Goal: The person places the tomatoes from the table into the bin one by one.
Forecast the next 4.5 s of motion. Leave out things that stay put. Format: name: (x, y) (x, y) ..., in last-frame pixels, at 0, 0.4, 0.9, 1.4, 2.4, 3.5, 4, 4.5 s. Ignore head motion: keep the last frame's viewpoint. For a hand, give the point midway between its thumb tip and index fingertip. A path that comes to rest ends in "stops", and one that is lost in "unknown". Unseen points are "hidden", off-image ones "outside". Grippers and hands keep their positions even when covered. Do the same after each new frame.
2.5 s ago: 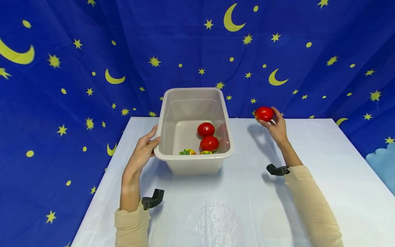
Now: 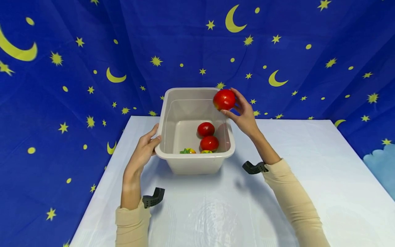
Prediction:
red and yellow tomato with green stem: (224, 100) (217, 102) (211, 106) (209, 108) (207, 110) (193, 124) stops
right hand: (226, 99) (218, 101) (212, 105) (210, 107) (208, 109) (223, 109) (231, 110) (233, 112)

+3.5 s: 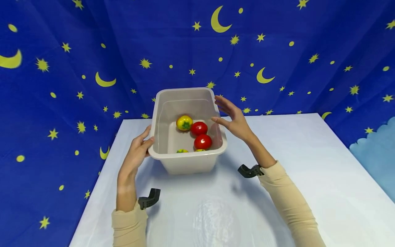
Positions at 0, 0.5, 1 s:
right hand: (213, 107) (220, 108) (223, 109)

